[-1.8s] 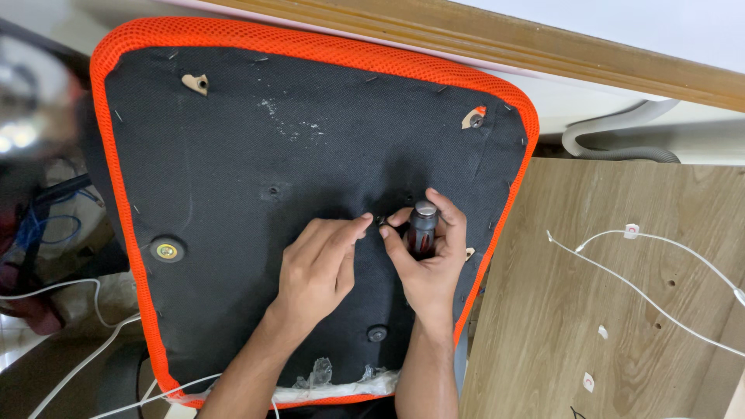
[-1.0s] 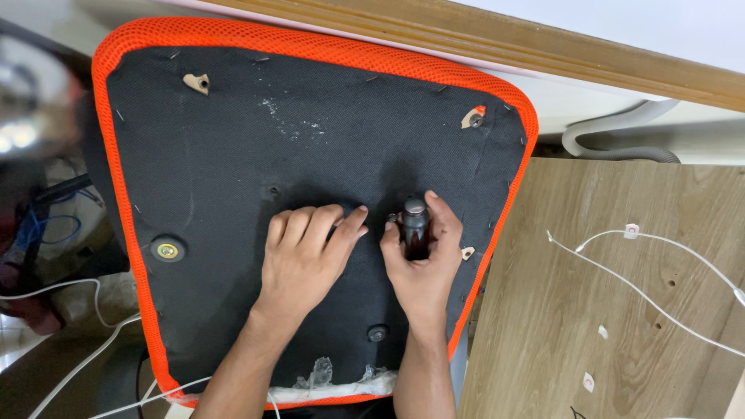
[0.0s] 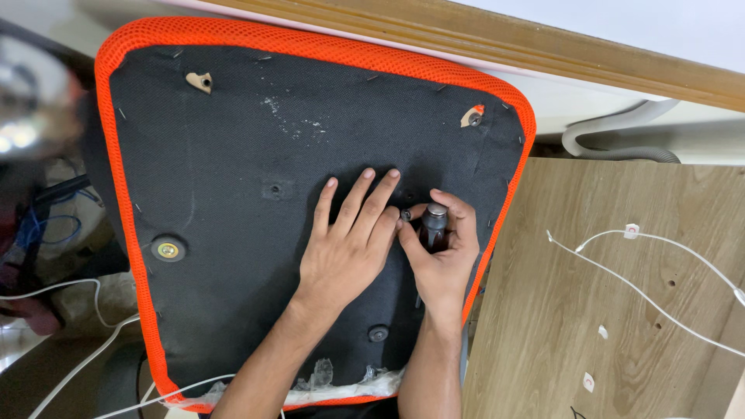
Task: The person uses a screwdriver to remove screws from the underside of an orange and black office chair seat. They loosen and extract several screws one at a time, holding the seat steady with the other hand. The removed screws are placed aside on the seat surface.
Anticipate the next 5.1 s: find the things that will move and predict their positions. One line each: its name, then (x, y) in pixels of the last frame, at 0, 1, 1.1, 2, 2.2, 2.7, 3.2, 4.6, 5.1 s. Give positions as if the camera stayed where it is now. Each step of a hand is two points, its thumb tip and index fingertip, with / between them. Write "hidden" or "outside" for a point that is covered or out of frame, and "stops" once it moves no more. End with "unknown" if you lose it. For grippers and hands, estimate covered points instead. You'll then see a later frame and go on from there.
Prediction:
red and black screwdriver: (432, 236) (449, 220) (445, 221) (480, 271) (492, 293) (479, 280) (508, 285) (493, 291) (492, 288)
small black screw: (405, 215) (426, 194) (422, 195) hidden hidden hidden hidden hidden hidden
left hand: (395, 221)/(389, 215) (395, 204)/(401, 187) (404, 208)/(402, 191) (419, 219)/(425, 201) (419, 219)/(425, 200) (413, 220)/(424, 199) (408, 213)/(421, 192) (419, 217)/(422, 193) (420, 215)/(421, 191)
right hand: (401, 223)/(432, 193) (417, 197)/(452, 174) (418, 197)/(448, 175) (485, 252)/(546, 238) (498, 306)/(585, 304) (461, 292)/(516, 260) (498, 285)/(609, 342) (496, 317)/(586, 378) (489, 296)/(585, 374)

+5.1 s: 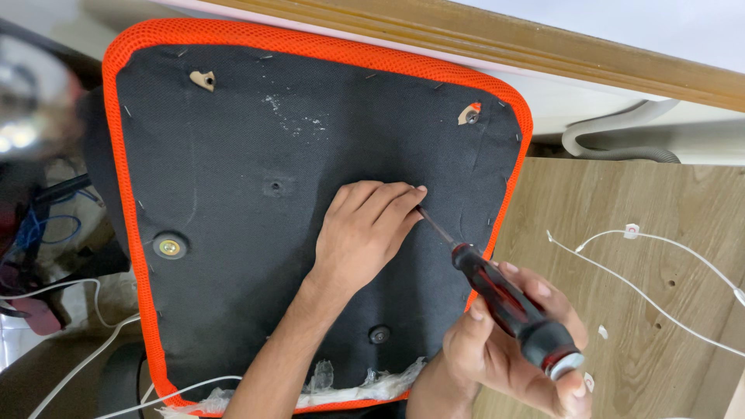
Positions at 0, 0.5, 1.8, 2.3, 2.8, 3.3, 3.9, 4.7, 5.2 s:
red and black screwdriver: (491, 286) (486, 286) (486, 286) (485, 281) (491, 280) (486, 278) (469, 271) (455, 251) (484, 248)
right hand: (489, 295)/(584, 371) (483, 299)/(571, 373) (491, 317)/(567, 373) (489, 298)/(568, 364) (493, 297)/(577, 363) (479, 289)/(577, 328) (426, 256)/(485, 246) (416, 215)/(430, 211) (422, 209)/(436, 208)

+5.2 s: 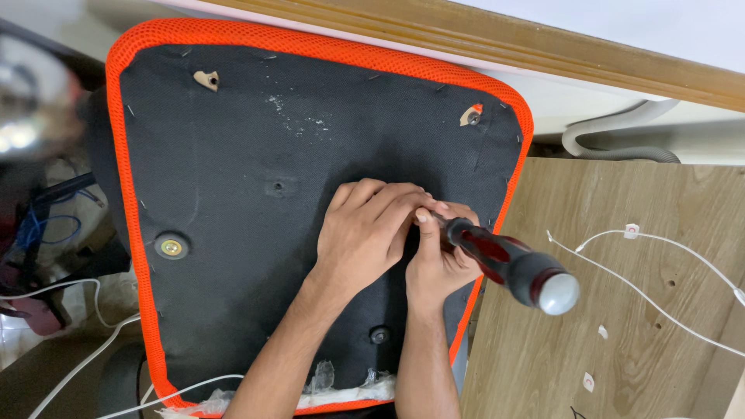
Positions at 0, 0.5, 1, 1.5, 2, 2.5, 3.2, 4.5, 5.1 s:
red and black screwdriver: (484, 248) (528, 236) (457, 266) (509, 253) (488, 254) (478, 249) (458, 266) (480, 275) (487, 261)
right hand: (423, 209)/(436, 208) (436, 209)/(446, 201) (410, 211)/(433, 216) (419, 203)/(438, 203) (434, 234)/(506, 201) (456, 252)/(507, 236) (420, 248)/(490, 240) (438, 249)/(542, 247) (449, 244)/(541, 243)

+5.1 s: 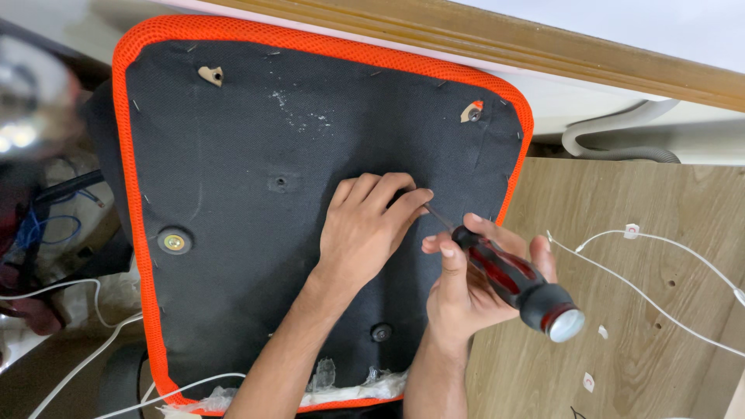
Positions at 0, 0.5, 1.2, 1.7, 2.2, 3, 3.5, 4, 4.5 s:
red and black screwdriver: (490, 260) (500, 252) (505, 250) (492, 256) (492, 254) (486, 252) (504, 245) (494, 236) (507, 258)
right hand: (452, 242)/(544, 241) (457, 239)/(523, 230) (467, 243)/(530, 231) (456, 241)/(508, 231) (453, 246)/(516, 231) (448, 242)/(485, 222) (464, 234)/(495, 209) (460, 232)/(487, 209) (469, 242)/(520, 208)

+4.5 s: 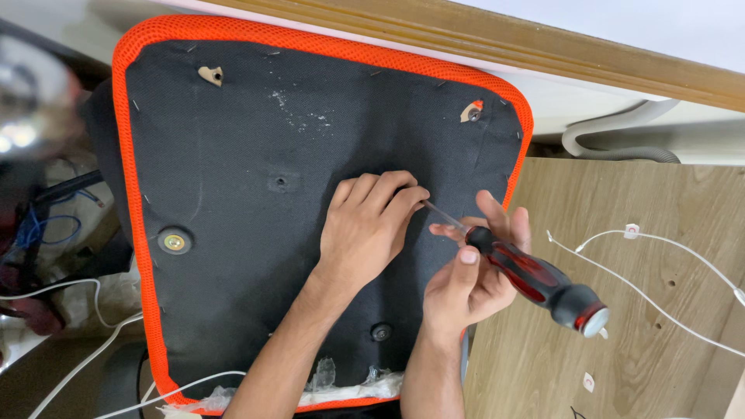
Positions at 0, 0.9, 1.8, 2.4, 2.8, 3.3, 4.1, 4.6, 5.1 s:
red and black screwdriver: (508, 258) (494, 253) (503, 250) (497, 257) (494, 244) (502, 249) (501, 241) (510, 239) (504, 249)
right hand: (469, 243)/(520, 209) (459, 246)/(509, 227) (463, 249)/(543, 242) (456, 238)/(518, 231) (457, 236)/(519, 225) (457, 235)/(524, 225) (458, 230)/(524, 224) (464, 233)/(536, 215) (463, 232)/(524, 215)

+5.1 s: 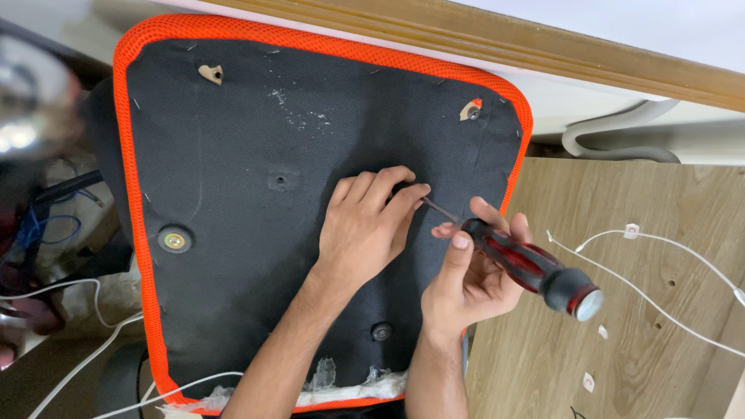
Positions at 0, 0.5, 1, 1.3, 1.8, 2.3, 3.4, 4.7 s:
red and black screwdriver: (503, 248) (488, 246) (488, 243) (485, 247) (483, 243) (477, 256) (475, 243) (482, 249)
right hand: (462, 231)/(523, 214) (451, 232)/(511, 223) (448, 240)/(513, 224) (448, 233)/(513, 227) (451, 237)/(510, 218) (438, 232)/(502, 228) (443, 236)/(497, 217) (449, 237)/(509, 221)

